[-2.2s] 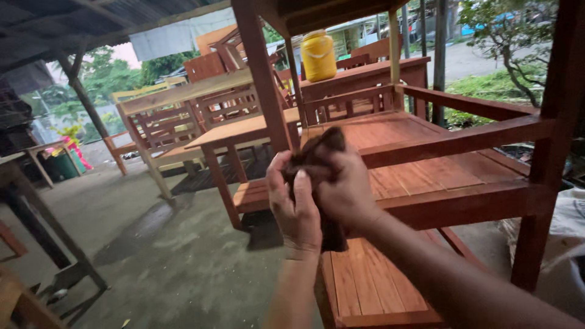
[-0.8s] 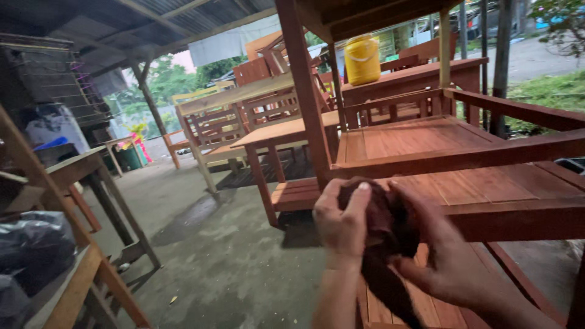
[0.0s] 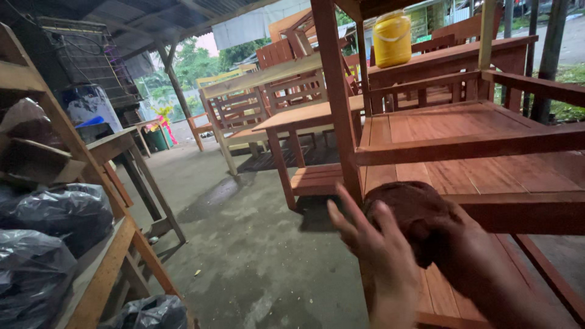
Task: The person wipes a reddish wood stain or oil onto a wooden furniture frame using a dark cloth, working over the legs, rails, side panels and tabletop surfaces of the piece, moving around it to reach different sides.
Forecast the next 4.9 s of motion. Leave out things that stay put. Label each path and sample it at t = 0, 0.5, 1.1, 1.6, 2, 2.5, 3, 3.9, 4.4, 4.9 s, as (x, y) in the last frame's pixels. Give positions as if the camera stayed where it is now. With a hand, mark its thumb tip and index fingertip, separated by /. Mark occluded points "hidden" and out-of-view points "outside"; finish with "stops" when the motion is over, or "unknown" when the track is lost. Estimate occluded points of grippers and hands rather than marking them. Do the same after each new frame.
dark brown staining cloth: (409, 215) (355, 216) (358, 236) (354, 202) (360, 246) (363, 242) (381, 320) outside outside outside
left hand: (382, 202)/(339, 187) (357, 210)/(324, 193) (370, 242)/(351, 233) (368, 200)/(349, 192) (370, 248)/(358, 242) (380, 242)/(356, 240) (381, 308)/(362, 312) outside outside outside
right hand: (422, 209)/(411, 201) (410, 257)/(389, 230) (423, 230)/(409, 225) (418, 227)/(405, 226) (418, 226)/(407, 226) (430, 253)/(414, 255) (436, 267)/(425, 271) (441, 301)/(431, 306) (454, 312)/(452, 323) (450, 320)/outside

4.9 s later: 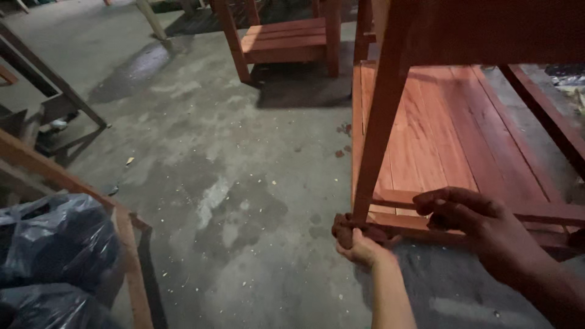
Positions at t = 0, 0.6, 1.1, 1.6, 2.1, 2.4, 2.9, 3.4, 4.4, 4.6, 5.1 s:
dark brown staining cloth: (352, 231) (352, 167) (361, 59) (359, 101) (347, 103) (328, 140) (342, 196) (338, 176) (327, 124) (350, 56) outside
left hand: (357, 230)/(340, 241) (363, 166)/(333, 171) (388, 69)/(360, 50) (387, 121)/(391, 99) (375, 131)/(370, 127) (362, 158)/(360, 146) (373, 192)/(375, 185) outside/(584, 176) (331, 125)/(293, 118) (366, 65)/(331, 47) outside
right hand: (437, 196)/(422, 207) (460, 188)/(441, 194) (474, 150)/(450, 158) (459, 155)/(434, 157) (482, 148)/(452, 148) (508, 146)/(478, 145) (499, 165)/(475, 167) (564, 150)/(529, 146) (482, 137)/(457, 137) (500, 132)/(473, 137) outside

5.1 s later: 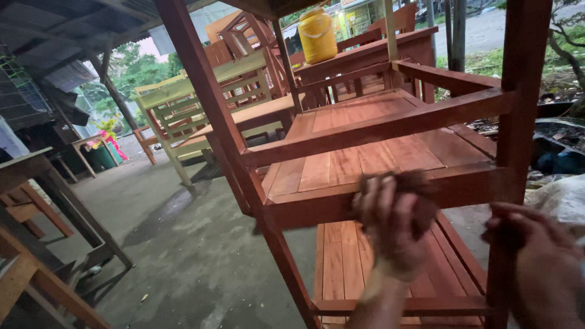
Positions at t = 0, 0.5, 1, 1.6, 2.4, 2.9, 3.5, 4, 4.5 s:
dark brown staining cloth: (409, 201) (387, 177) (275, 174) (244, 185) (260, 137) (393, 95) (310, 136) (251, 118) (226, 12)
left hand: (423, 206)/(410, 196) (397, 200)/(414, 178) (292, 177)/(256, 156) (243, 181)/(209, 187) (268, 141)/(247, 121) (462, 81)/(451, 66) (313, 139)/(302, 114) (267, 115)/(229, 102) (255, 16)/outside
right hand: (523, 219)/(500, 211) (484, 222)/(466, 218) (434, 230)/(417, 228) (455, 221)/(447, 220) (417, 131)/(401, 131) (424, 77)/(409, 65) (318, 86)/(309, 88) (271, 81)/(259, 80) (284, 20)/(268, 22)

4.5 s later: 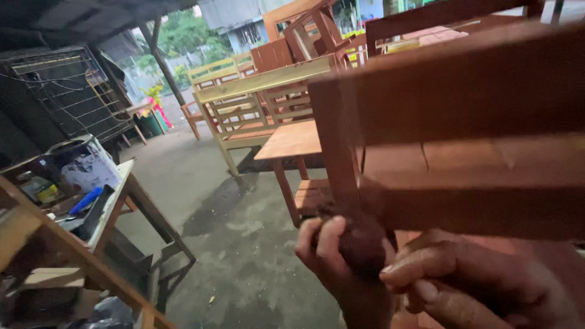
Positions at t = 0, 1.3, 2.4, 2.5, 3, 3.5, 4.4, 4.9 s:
dark brown staining cloth: (359, 242) outside (457, 135) (400, 130) (386, 128) (423, 105) outside (469, 160)
left hand: (381, 232)/(337, 219) outside (443, 166)/(462, 98) (389, 157)/(397, 107) (389, 115)/(368, 74) (443, 106)/(415, 84) outside (484, 210)/(522, 201)
right hand: (424, 291)/(406, 284) outside outside outside outside outside outside outside/(563, 45)

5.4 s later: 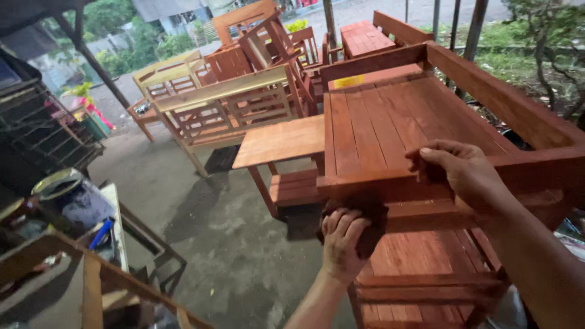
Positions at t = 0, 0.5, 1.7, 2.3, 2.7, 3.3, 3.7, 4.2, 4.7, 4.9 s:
dark brown staining cloth: (362, 221) (388, 222) (326, 232) (503, 222) (503, 224) (437, 226) (472, 224) (508, 222) (350, 225) (325, 228)
left hand: (369, 238)/(365, 221) (400, 230)/(396, 215) (341, 250)/(346, 240) (542, 256)/(541, 248) (572, 252)/(565, 247) (453, 252)/(457, 244) (522, 253)/(520, 252) (543, 255)/(540, 251) (364, 253)/(370, 248) (346, 250)/(352, 246)
right hand: (426, 149)/(412, 155) (475, 137)/(460, 146) (458, 159)/(445, 168) outside/(567, 148) (536, 154)/(517, 159) (543, 145)/(524, 149) (552, 142)/(534, 148) (539, 142)/(520, 148) (435, 153)/(422, 160) (424, 156)/(411, 162)

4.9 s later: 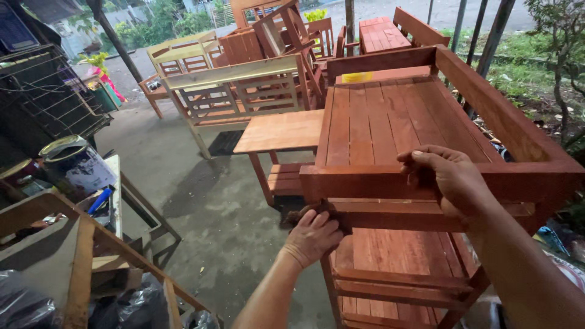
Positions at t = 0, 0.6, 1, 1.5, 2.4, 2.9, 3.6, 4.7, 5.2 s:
dark brown staining cloth: (315, 216) (334, 219) (343, 226) (339, 240) (371, 262) (346, 273) (333, 277) (349, 270) (349, 278)
left hand: (333, 239)/(340, 236) (338, 235)/(345, 222) (339, 208)/(322, 196) (320, 206)/(312, 208) (365, 277)/(360, 266) (362, 263)/(367, 258) (352, 264)/(355, 260) (368, 255)/(367, 251) (370, 263)/(375, 260)
right hand: (417, 153)/(405, 159) (378, 224)/(372, 224) (355, 254)/(348, 255) (369, 233)/(364, 230) (379, 234)/(379, 234) (350, 239)/(354, 223) (343, 240)/(341, 226) (349, 232)/(345, 210) (358, 238)/(356, 208)

